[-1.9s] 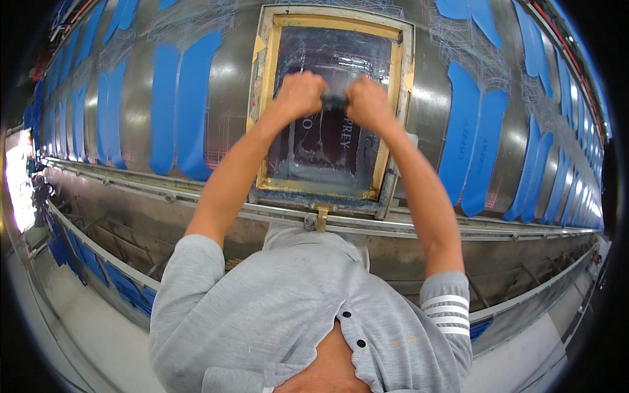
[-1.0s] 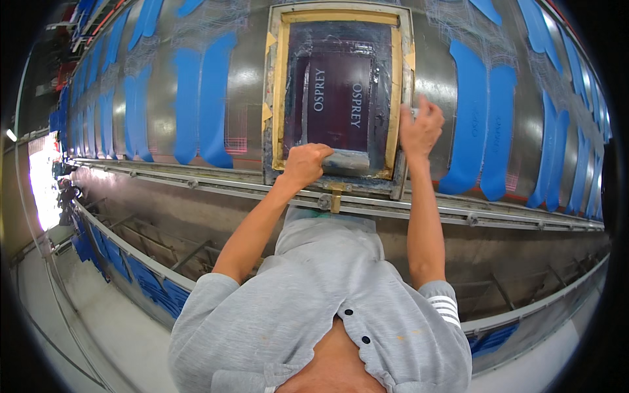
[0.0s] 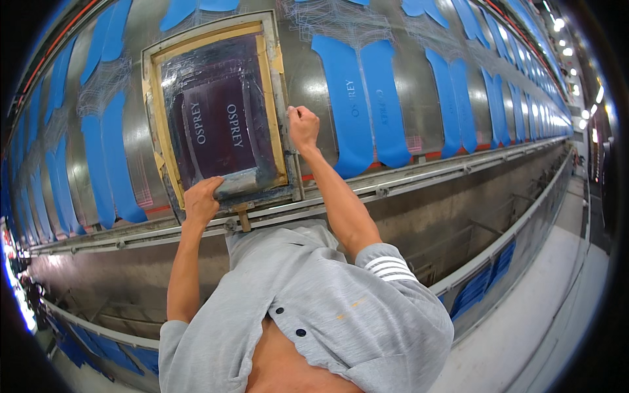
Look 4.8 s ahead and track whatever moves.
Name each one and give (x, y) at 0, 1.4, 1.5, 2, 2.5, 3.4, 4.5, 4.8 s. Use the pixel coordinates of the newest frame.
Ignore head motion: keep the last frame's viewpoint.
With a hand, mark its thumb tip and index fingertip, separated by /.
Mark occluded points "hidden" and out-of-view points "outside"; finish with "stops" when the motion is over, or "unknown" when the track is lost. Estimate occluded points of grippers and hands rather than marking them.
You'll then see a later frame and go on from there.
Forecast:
grey squeegee: (228, 184) (210, 81) (212, 107) (222, 131) (225, 143) (225, 135) (232, 176) (227, 178)
left hand: (210, 193)/(219, 179) (198, 88)/(208, 79) (200, 116)/(211, 105) (205, 135)/(214, 129) (210, 147)/(220, 138) (209, 141)/(220, 132) (216, 179)/(226, 168) (215, 185)/(224, 174)
right hand: (290, 106)/(291, 113) (227, 84)/(228, 80) (229, 109)/(229, 106) (238, 129)/(236, 127) (242, 141)/(239, 136) (240, 133)/(238, 129) (246, 175)/(242, 167) (268, 123)/(278, 110)

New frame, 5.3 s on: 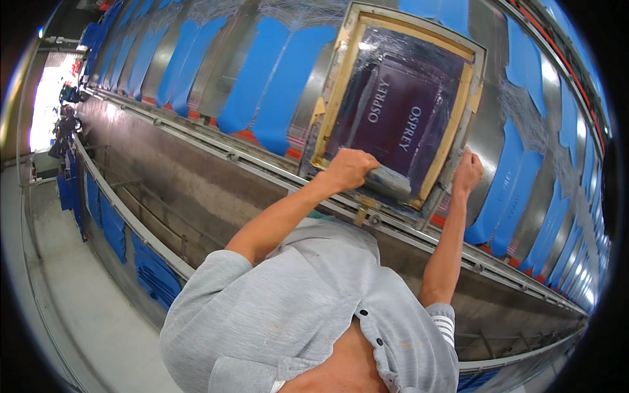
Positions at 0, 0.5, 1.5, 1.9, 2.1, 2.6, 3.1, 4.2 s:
screen printing frame with OSPREY stencil: (395, 111) (328, 94) stops
grey squeegee: (380, 177) (309, 147) (346, 66) (343, 71) (315, 126) (343, 64) (304, 139) (307, 144)
left hand: (359, 173)/(375, 166) (290, 145)/(304, 138) (326, 63)/(335, 63) (326, 69)/(332, 70) (300, 123)/(311, 121) (325, 61)/(332, 62) (293, 133)/(306, 130) (294, 137)/(307, 136)
right hand: (466, 149)/(463, 155) (401, 122)/(398, 132) (390, 86)/(405, 81) (355, 79)/(354, 75) (327, 132)/(327, 129) (357, 71)/(357, 69) (319, 146)/(319, 139) (321, 148)/(321, 143)

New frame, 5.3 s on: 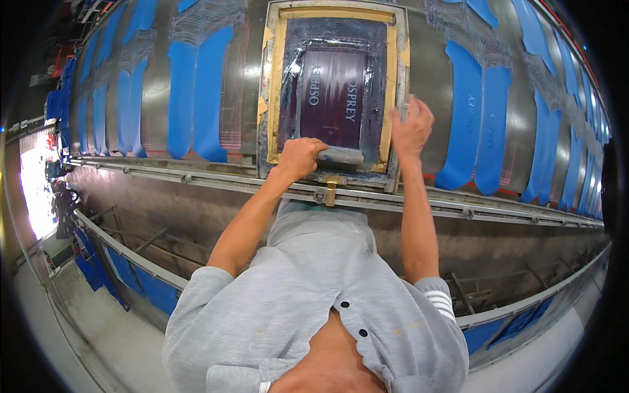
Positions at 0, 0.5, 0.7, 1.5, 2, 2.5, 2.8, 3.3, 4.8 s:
screen printing frame with OSPREY stencil: (333, 92) (308, 80) (286, 76) (285, 87) (278, 75) stops
grey squeegee: (331, 154) (314, 154) (291, 148) (283, 154) (299, 41) (288, 99) (284, 135) (295, 54) (288, 84)
left hand: (311, 157)/(325, 147) (290, 158)/(304, 145) (273, 152)/(286, 140) (266, 159)/(277, 146) (275, 42)/(287, 37) (268, 98)/(282, 93) (265, 133)/(279, 128) (275, 59)/(286, 54) (268, 83)/(278, 80)
right hand: (391, 111)/(404, 104) (400, 85)/(401, 92) (377, 79)/(378, 86) (376, 89)/(379, 94) (334, 39)/(345, 25) (306, 100)/(305, 95) (301, 138)/(301, 131) (312, 59)/(311, 54) (307, 86)/(306, 84)

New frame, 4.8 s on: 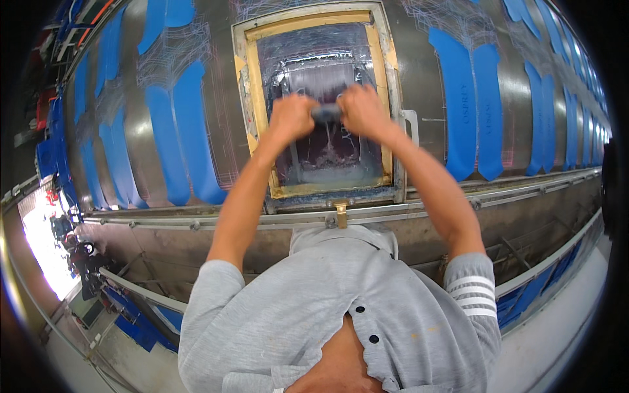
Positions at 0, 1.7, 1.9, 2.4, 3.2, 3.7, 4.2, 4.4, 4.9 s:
screen printing frame with OSPREY stencil: (320, 108) (193, 136) (180, 137) (186, 131) (175, 136) stops
grey squeegee: (326, 114) (221, 191) (200, 192) (206, 182) (196, 98) (206, 167) (198, 120) (205, 182) (194, 83)
left hand: (306, 116)/(314, 111) (207, 198)/(215, 185) (187, 200)/(194, 188) (194, 195)/(199, 183) (179, 108)/(190, 97) (192, 172)/(202, 163) (183, 128)/(193, 120) (196, 186)/(201, 180) (183, 96)/(188, 84)
right hand: (347, 114)/(344, 111) (280, 108)/(286, 111) (258, 114)/(263, 117) (263, 108)/(268, 110) (209, 101)/(209, 92) (218, 169)/(217, 162) (212, 120)/(209, 115) (217, 182)/(214, 179) (206, 81)/(207, 77)

